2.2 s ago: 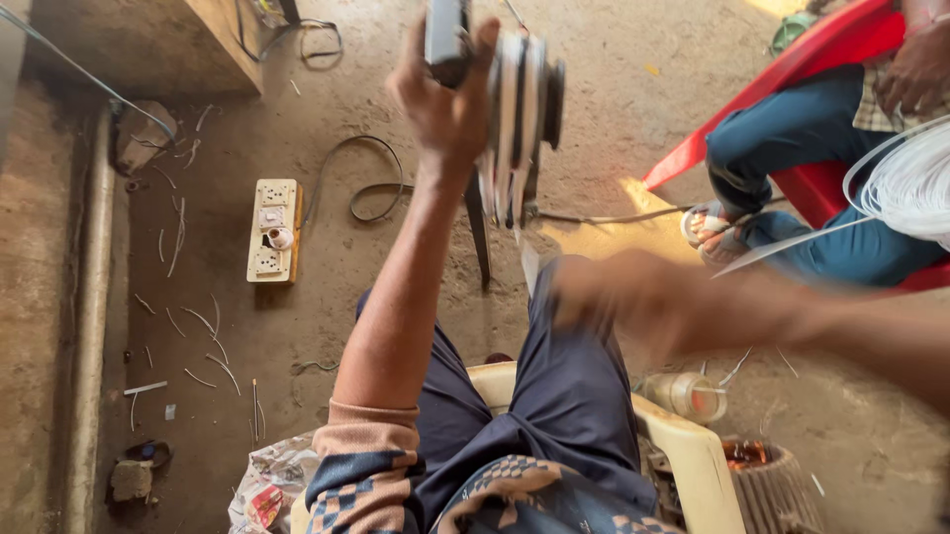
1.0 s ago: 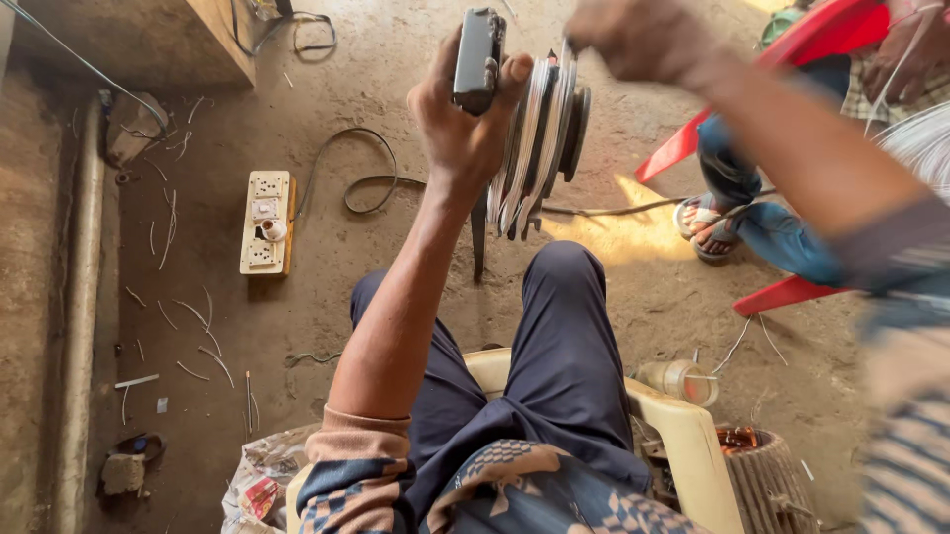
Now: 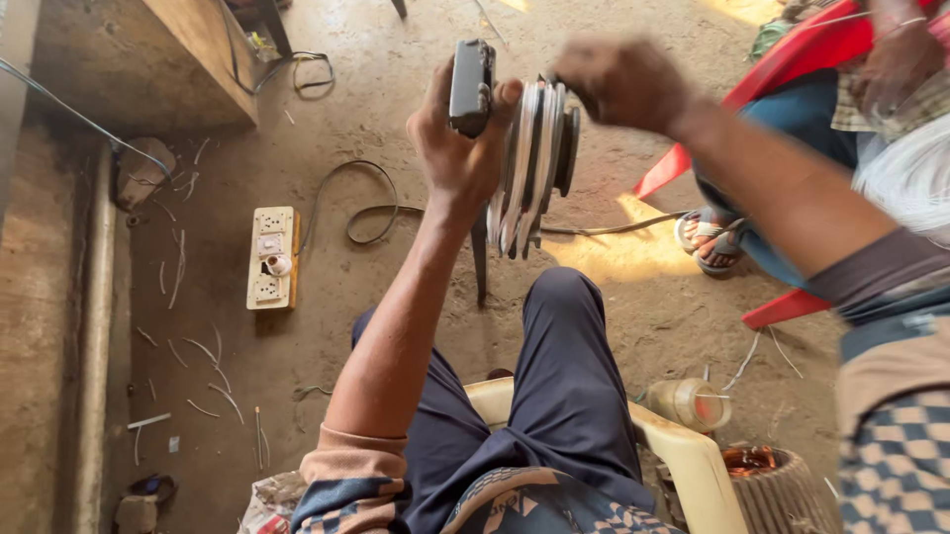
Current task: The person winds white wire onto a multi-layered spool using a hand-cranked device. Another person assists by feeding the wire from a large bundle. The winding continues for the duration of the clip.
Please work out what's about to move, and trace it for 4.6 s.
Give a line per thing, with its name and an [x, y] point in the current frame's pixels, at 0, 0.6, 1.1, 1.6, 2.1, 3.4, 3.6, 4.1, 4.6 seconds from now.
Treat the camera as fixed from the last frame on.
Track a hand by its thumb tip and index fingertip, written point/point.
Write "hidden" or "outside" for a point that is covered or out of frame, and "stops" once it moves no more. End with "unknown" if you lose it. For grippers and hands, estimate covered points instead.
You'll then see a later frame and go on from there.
multi-layered spool winder on metal frame: [522, 151] [510, 137] [530, 160] [504, 141] [522, 162] [545, 162] [548, 155] [539, 148] [478, 130]
white wire: [831, 21] [727, 301] [748, 290] [830, 330] [871, 90] [737, 150] [705, 226] [725, 209] [738, 212]
left hand: [513, 88]/[486, 62] [477, 62]/[458, 57] [509, 94]/[479, 79] [477, 67]/[457, 58] [500, 90]/[478, 70] [533, 101]/[506, 68] [534, 82]/[507, 63] [515, 65]/[501, 65] [433, 61]/[428, 72]
right hand: [563, 92]/[566, 82] [526, 292]/[531, 292] [567, 94]/[565, 91] [525, 260]/[513, 258] [588, 45]/[585, 58] [553, 220]/[545, 211] [545, 290]/[542, 289] [515, 326]/[516, 322] [510, 330]/[513, 327]

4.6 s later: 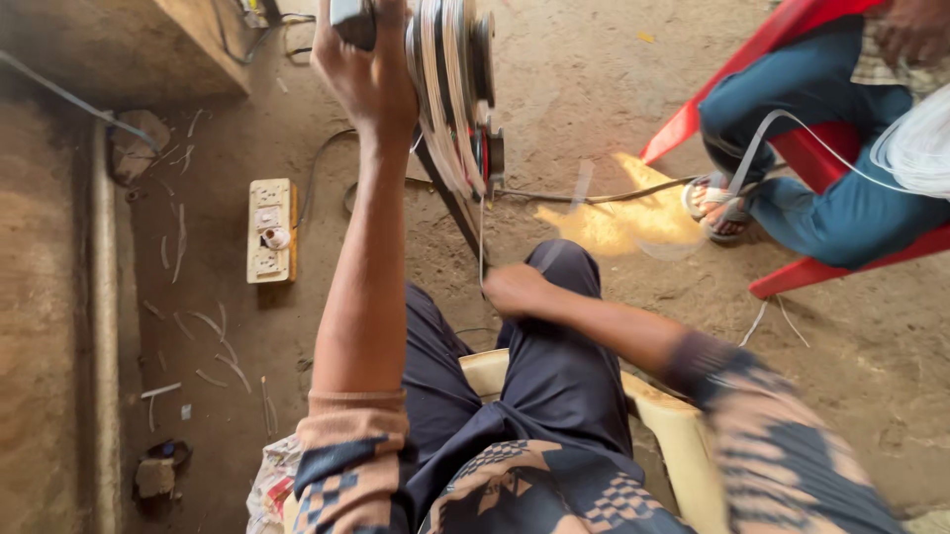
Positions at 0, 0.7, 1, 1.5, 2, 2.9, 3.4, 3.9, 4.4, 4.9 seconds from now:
multi-layered spool winder on metal frame: [445, 82] [501, 116] [509, 102] [522, 108] [531, 111] [528, 139] [485, 100] [525, 105] [546, 103] [571, 140]
white wire: [742, 171] [773, 62] [765, 82] [854, 128] [787, 123] [873, 90] [753, 176] [819, 151] [569, 40] [806, 57]
left hand: [387, 1]/[389, 15] [472, 41]/[451, 9] [484, 15]/[474, 3] [497, 17]/[476, 2] [510, 35]/[490, 5] [507, 79]/[478, 33] [450, 26]/[427, 1] [509, 26]/outside [540, 22]/outside [572, 78]/[549, 23]
right hand: [501, 297]/[505, 293] [572, 66]/[568, 67] [535, 193]/[534, 194] [595, 159]/[561, 145] [552, 169]/[555, 168] [592, 75]/[579, 73] [519, 278]/[527, 280] [560, 198]/[559, 183] [620, 87]/[618, 76] [603, 146]/[601, 127]

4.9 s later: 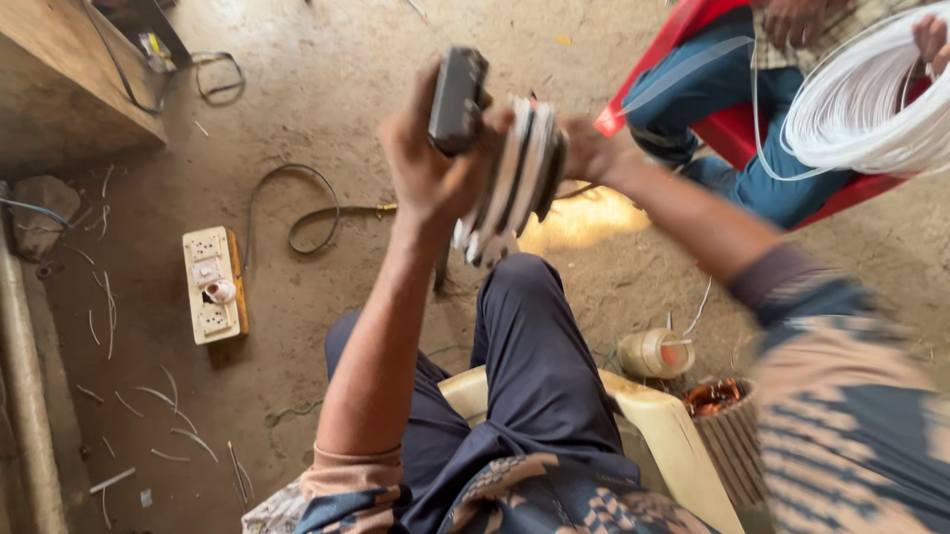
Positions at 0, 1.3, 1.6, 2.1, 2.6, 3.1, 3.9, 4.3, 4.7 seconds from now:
multi-layered spool winder on metal frame: [508, 171] [437, 176] [401, 153] [440, 172] [413, 163] [433, 179] [412, 152] [433, 182] [439, 170]
white wire: [705, 59] [715, 139] [702, 228] [782, 122] [716, 245] [456, 90] [692, 273] [467, 95] [716, 213]
left hand: [499, 113]/[467, 61] [397, 116]/[376, 87] [347, 84]/[328, 68] [403, 109]/[372, 66] [362, 88]/[342, 64] [389, 107]/[369, 80] [365, 72]/[344, 61] [405, 111]/[376, 75] [417, 106]/[378, 64]
right hand: [538, 160]/[533, 142] [476, 173]/[454, 164] [459, 307]/[459, 308] [489, 77]/[480, 77] [470, 257]/[458, 259] [487, 73]/[489, 79] [478, 333]/[483, 324] [511, 58]/[500, 61] [484, 211]/[467, 195]

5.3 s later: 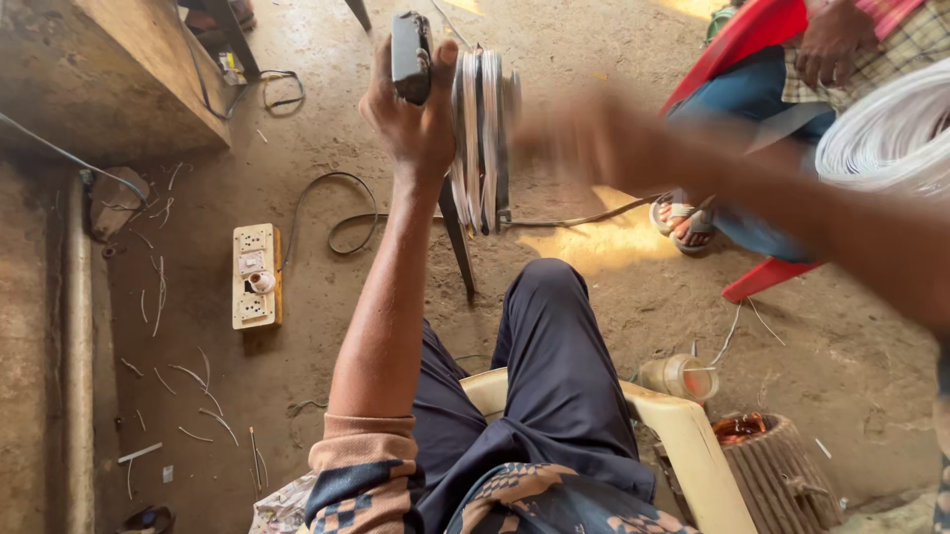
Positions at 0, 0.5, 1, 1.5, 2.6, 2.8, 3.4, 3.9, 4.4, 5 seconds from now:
multi-layered spool winder on metal frame: [472, 131] [460, 128] [477, 124] [490, 147] [478, 122] [470, 125] [497, 146] [525, 131] [555, 136] [540, 118]
white wire: [779, 126] [702, 163] [741, 219] [749, 169] [718, 94] [719, 192] [744, 64] [693, 162] [707, 179] [717, 166]
left hand: [440, 49]/[426, 47] [426, 53]/[412, 47] [444, 43]/[430, 39] [467, 76]/[446, 53] [451, 62]/[433, 52] [432, 53]/[418, 56] [477, 88]/[455, 65] [511, 59]/[491, 40] [539, 68]/[517, 60] [519, 43]/[493, 38]
right hand: [531, 146]/[522, 152] [510, 195]/[505, 193] [525, 282]/[532, 268] [541, 204]/[523, 179] [527, 150]/[528, 151] [510, 235]/[494, 240] [565, 88]/[558, 92] [538, 197]/[537, 193] [549, 206]/[545, 192] [553, 196]/[551, 181]

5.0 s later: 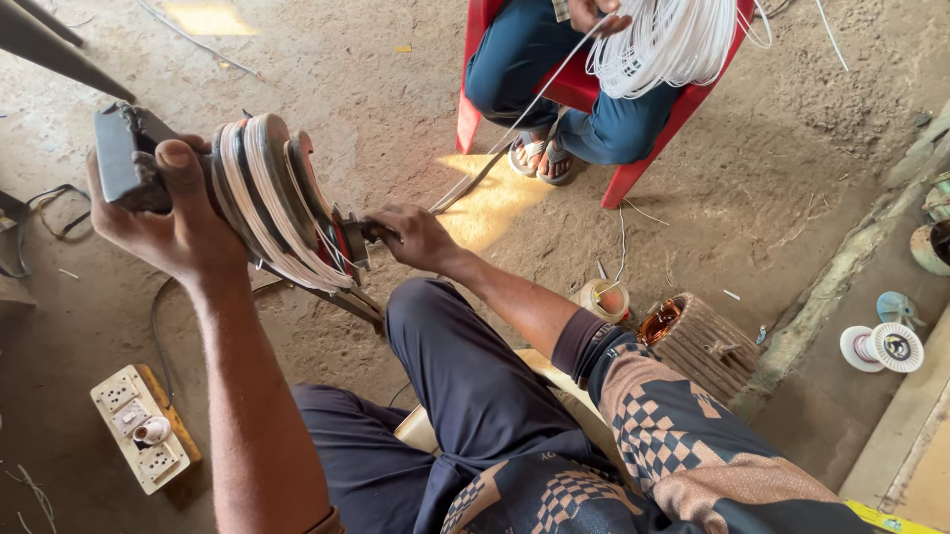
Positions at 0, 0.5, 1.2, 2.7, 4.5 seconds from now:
multi-layered spool winder on metal frame: [267, 200] [309, 188] [306, 191] [280, 198] [202, 232]
white wire: [512, 131] [522, 122] [547, 110] [479, 140] [263, 155]
left hand: [167, 149]/[153, 140] [235, 134]/[213, 126] [235, 139]/[216, 130] [189, 144]/[176, 137] [101, 181]/[123, 177]
right hand: [374, 230]/[366, 216] [393, 215]/[383, 206] [382, 229]/[372, 226] [378, 247]/[370, 248] [266, 77]/[262, 79]

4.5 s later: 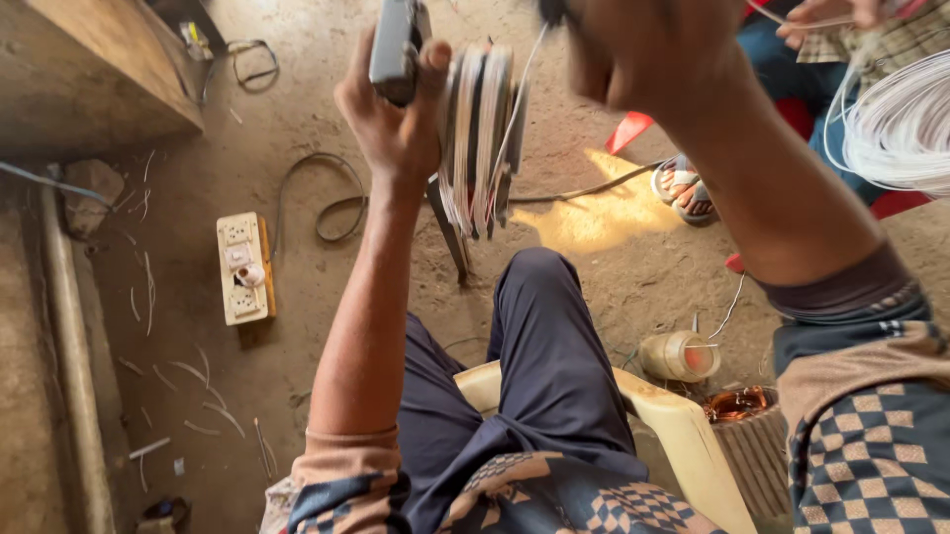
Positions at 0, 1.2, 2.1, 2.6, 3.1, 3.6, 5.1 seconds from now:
multi-layered spool winder on metal frame: [469, 131] [422, 126] [415, 142] [431, 159] [430, 149] [427, 166] [464, 160]
white wire: [522, 82] [703, 237] [685, 245] [723, 139] [461, 90] [698, 251] [700, 157]
left hand: [434, 51]/[429, 55] [357, 49]/[355, 51] [348, 56]/[354, 64] [374, 86]/[374, 86] [372, 73]/[374, 74] [371, 74]/[366, 61] [414, 78]/[406, 79]
right hand: [570, 10]/[564, 11] [494, 328]/[515, 322] [491, 355]/[497, 349] [509, 187]/[493, 182] [534, 154]/[532, 160] [499, 299]/[494, 295] [514, 218]/[501, 215]

